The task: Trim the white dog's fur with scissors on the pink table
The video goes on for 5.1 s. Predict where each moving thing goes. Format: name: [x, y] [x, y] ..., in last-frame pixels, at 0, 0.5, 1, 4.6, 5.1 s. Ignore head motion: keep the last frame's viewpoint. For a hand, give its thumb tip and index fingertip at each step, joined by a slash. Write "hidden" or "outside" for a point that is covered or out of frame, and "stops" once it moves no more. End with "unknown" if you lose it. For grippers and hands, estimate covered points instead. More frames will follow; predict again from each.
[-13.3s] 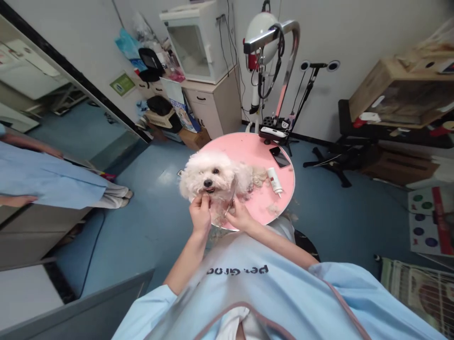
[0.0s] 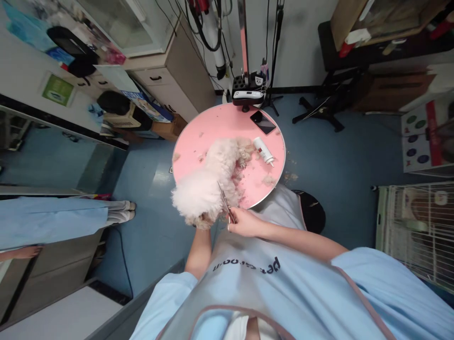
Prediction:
small white fluffy dog: hidden hidden [218, 177] [182, 192] [207, 181]
metal grooming scissors: [226, 204] [253, 187] [247, 195] hidden [258, 208]
right hand: [229, 229]/[230, 223] [238, 199]/[239, 197] [241, 210]/[242, 201] [230, 212]/[228, 208] [264, 224]/[263, 221]

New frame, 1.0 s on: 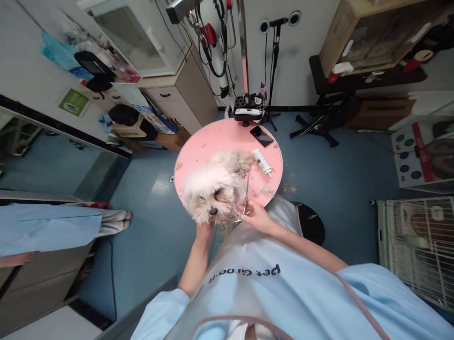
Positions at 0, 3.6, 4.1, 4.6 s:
small white fluffy dog: [218, 183] [184, 195] [208, 188] [213, 185]
metal grooming scissors: [245, 202] hidden [256, 216] [240, 199]
left hand: [215, 209]/[207, 195] [206, 199]/[210, 199] [214, 196]/[214, 199] [211, 199]/[214, 198]
right hand: [239, 216]/[240, 208] [229, 218]/[226, 214] [262, 232]/[260, 229] [222, 205]/[230, 204]

